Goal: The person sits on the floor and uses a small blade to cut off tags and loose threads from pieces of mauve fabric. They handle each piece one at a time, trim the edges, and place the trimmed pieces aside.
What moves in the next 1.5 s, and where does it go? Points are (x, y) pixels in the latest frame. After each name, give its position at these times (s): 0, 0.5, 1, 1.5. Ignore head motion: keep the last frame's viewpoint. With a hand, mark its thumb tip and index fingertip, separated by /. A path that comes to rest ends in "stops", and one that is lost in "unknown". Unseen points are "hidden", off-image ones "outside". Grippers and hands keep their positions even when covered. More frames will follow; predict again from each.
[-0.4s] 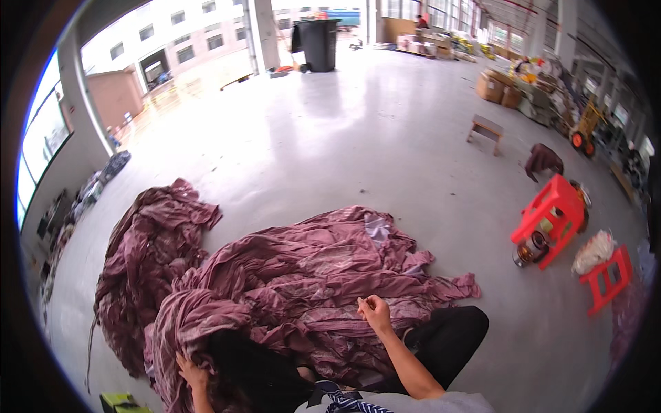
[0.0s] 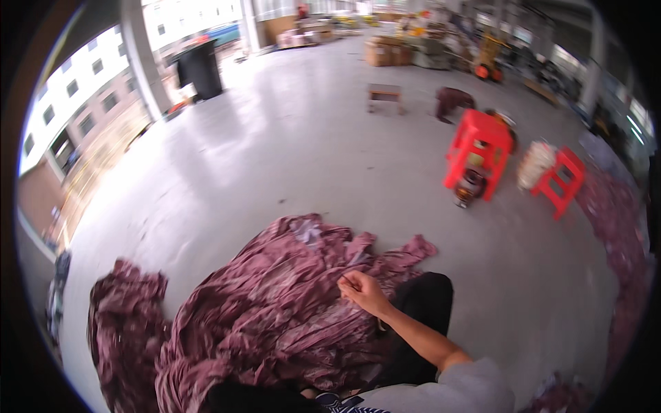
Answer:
small blade: (349, 283) (355, 274) (330, 311) (314, 273)
left hand: outside (229, 402)/(213, 390) (246, 387)/(244, 375) (254, 374)/(259, 369)
right hand: (341, 284)/(341, 284) (347, 275)/(336, 270) (337, 306)/(334, 300) (322, 274)/(324, 269)

